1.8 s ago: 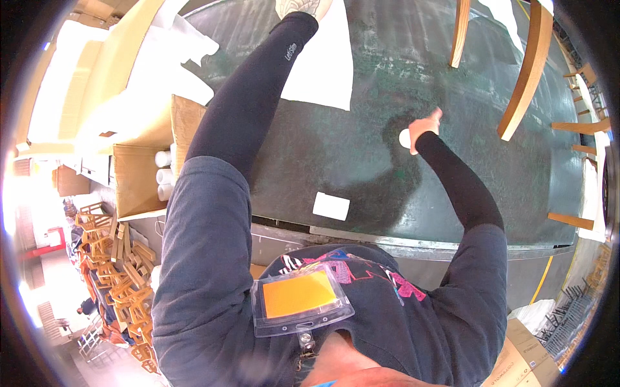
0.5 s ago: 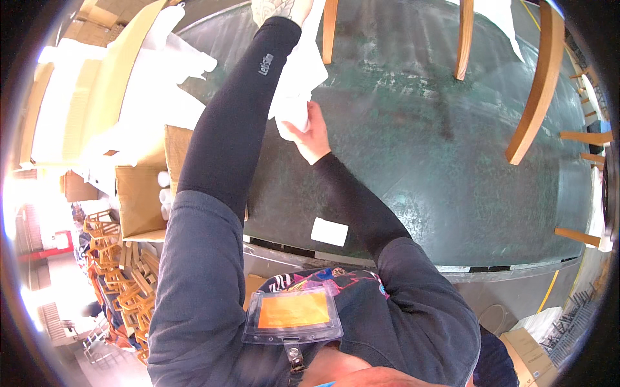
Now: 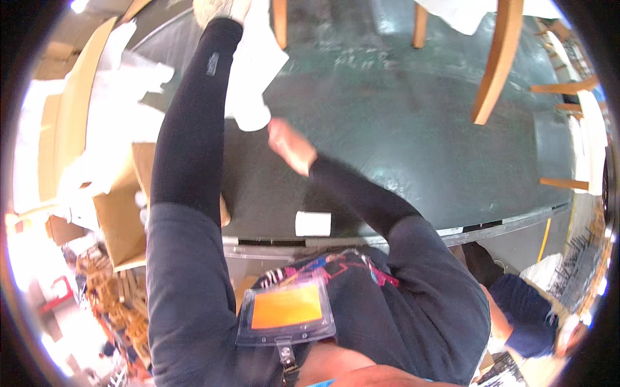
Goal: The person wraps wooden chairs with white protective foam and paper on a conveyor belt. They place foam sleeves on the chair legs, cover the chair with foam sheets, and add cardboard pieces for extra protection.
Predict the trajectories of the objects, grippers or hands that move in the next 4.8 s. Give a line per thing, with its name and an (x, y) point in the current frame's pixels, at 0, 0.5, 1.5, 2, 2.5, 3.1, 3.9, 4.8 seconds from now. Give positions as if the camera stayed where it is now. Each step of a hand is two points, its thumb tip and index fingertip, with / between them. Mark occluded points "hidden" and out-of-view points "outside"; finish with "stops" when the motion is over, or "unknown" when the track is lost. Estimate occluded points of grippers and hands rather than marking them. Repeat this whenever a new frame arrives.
wooden chair covered in white foam sheet: (320, 10) outside hidden outside outside outside outside outside
white foam leg sleeve: (313, 223) (371, 177) hidden (525, 87) (428, 108) (463, 119) (459, 133) (436, 116)
left hand: outside (222, 3)/(198, 4) unknown
right hand: (275, 142)/(268, 129) (357, 195)/(371, 158) (557, 96)/(559, 43) (512, 118)/(507, 103) (422, 114)/(426, 109) (433, 152)/(448, 116) (445, 143)/(460, 119) (456, 126)/(439, 117)

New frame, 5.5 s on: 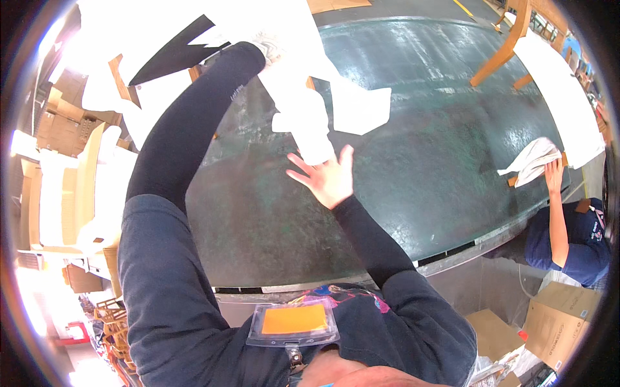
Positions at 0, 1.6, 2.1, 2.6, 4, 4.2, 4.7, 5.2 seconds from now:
wooden chair covered in white foam sheet: (223, 34) (141, 114) (143, 162) (156, 168) (152, 219) (146, 212) stops
white foam leg sleeve: (181, 196) (181, 196) (185, 261) (189, 261) hidden hidden hidden hidden
white foam leg sleeve: (314, 145) (309, 214) (279, 261) (279, 269) (328, 311) stops
left hand: (282, 51)/(278, 51) (308, 161)/(330, 156) (62, 182)/(57, 190) (58, 155)/(59, 154) (77, 312)/(72, 304) (75, 308)/(70, 299) (73, 304)/(69, 297) (73, 302)/(70, 297)
right hand: (349, 148)/(317, 139) (281, 118)/(312, 71) (314, 160)/(320, 137) (301, 141)/(307, 116) (371, 259)/(381, 231) stops

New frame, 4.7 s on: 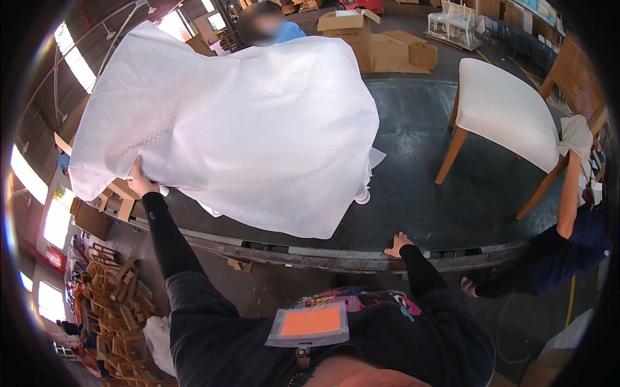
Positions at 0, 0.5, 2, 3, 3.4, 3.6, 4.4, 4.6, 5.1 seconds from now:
wooden chair covered in white foam sheet: (247, 134) (242, 136) (215, 137) (231, 139) (240, 145) (239, 140) (241, 136) stops
left hand: (138, 154)/(132, 154) (137, 155)/(130, 156) (130, 161)/(126, 162) (127, 164)/(117, 166) (128, 160)/(123, 162) (128, 162)/(125, 165) stops

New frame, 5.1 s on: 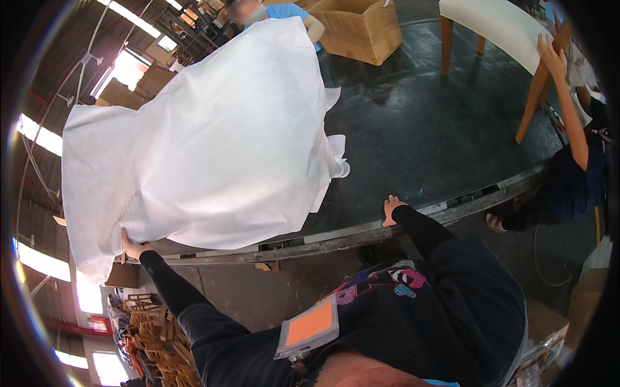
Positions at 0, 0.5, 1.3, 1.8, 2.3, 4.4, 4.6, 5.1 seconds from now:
wooden chair covered in white foam sheet: (213, 153) (208, 163) (219, 168) (212, 173) (207, 175) (196, 110) (189, 95) (141, 130)
white foam leg sleeve: (341, 168) (341, 168) hidden hidden hidden (285, 87) hidden (70, 84)
left hand: (120, 227)/(122, 226) (122, 228)/(120, 229) (122, 217)/(119, 215) (120, 220)/(114, 221) (117, 224)/(111, 232) (124, 172)/(126, 172) (183, 194)/(189, 187) (183, 188)/(183, 183)
right hand: (383, 227)/(387, 200) (379, 229)/(386, 201) (374, 227)/(389, 197) (373, 227)/(387, 197) (372, 228)/(386, 198) (180, 115)/(187, 94) (121, 119)/(116, 103) (96, 178)/(94, 176)

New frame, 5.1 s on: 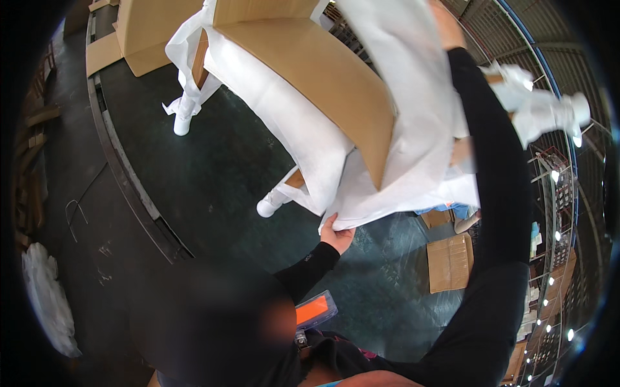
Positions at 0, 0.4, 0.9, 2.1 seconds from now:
wooden chair covered in white foam sheet: (426, 121) (324, 100) (316, 96) (375, 132)
white foam leg sleeve: (572, 111) (523, 33) (534, 40) hidden
left hand: (334, 213)/(340, 208) (290, 199)/(307, 207) (288, 135)/(297, 140) (246, 308)/(241, 315)
right hand: (419, 14)/(421, 6) (261, 33)/(279, 9) (295, 40)/(319, 25) outside

